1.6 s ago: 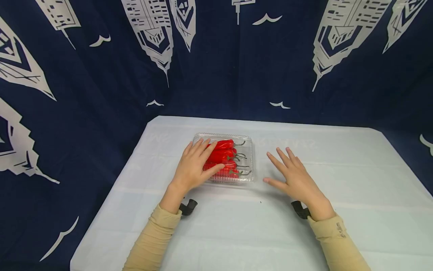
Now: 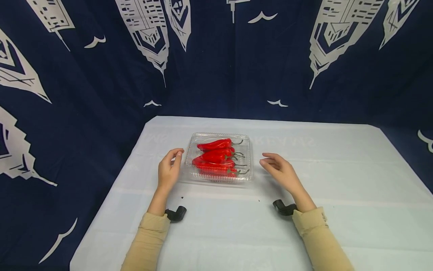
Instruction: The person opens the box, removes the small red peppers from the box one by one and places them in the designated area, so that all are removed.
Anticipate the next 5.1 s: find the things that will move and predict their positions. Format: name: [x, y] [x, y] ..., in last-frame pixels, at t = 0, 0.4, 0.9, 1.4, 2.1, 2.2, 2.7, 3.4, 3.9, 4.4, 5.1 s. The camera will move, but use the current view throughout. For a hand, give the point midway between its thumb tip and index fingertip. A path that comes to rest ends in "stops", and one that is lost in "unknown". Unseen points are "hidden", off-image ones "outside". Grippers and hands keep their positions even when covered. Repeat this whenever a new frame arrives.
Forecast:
left hand: [187, 151] [183, 153] [188, 158] [190, 161] stops
right hand: [266, 158] [262, 159] [260, 162] [258, 166] [257, 170] [257, 170] [257, 169] [255, 169] [253, 170] [253, 171] [252, 174]

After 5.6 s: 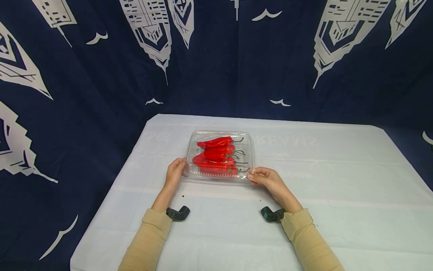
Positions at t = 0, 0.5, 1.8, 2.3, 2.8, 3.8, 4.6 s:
clear plastic clamshell box: [219, 156] [220, 156] [219, 155] [219, 154] [219, 150] [219, 146] [220, 141]
right hand: [254, 176] [253, 177] [254, 173] [257, 164] [262, 154] [259, 137] [259, 130]

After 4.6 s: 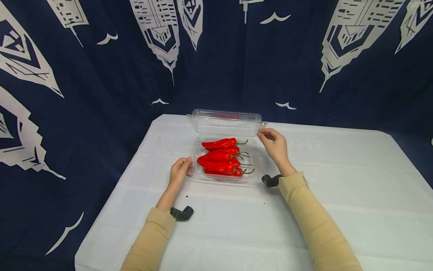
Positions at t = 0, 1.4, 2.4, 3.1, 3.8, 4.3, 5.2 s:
right hand: [264, 132] [262, 129] [260, 133] [259, 135] [256, 144] [250, 147] [241, 157]

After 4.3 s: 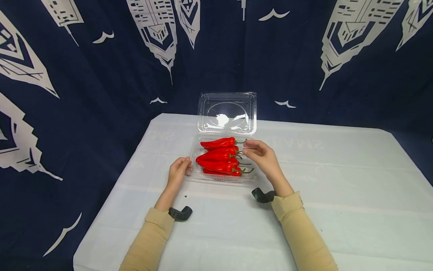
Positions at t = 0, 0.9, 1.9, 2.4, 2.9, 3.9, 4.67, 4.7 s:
small red pepper: [218, 166] [218, 166] [218, 167] [218, 167] [218, 167] [227, 154] [244, 144] [245, 144]
right hand: [249, 147] [240, 156] [232, 168] [230, 170] [231, 168] [246, 152] [261, 141] [262, 140]

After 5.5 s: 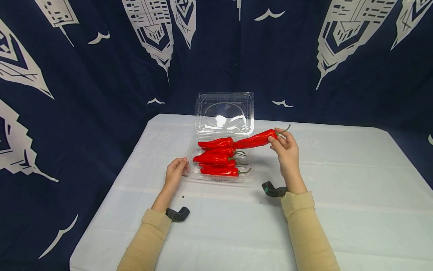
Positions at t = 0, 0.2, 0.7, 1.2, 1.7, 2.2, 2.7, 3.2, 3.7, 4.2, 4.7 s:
small red pepper: [257, 140] [262, 141] [270, 147] [270, 151] [268, 155] [265, 161] [264, 163] [264, 164] [264, 165] [262, 164] [259, 164]
right hand: [276, 133] [280, 133] [284, 130] [282, 135] [278, 141] [274, 146] [273, 148] [272, 149] stops

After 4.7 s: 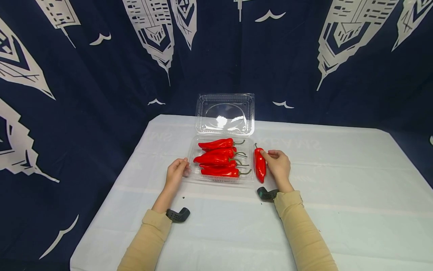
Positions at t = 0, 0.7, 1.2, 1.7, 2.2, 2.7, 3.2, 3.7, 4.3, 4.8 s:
right hand: [271, 152] [272, 152] [271, 152] [268, 153] [269, 153] [271, 152] [273, 145] [268, 141] [253, 143] [242, 148]

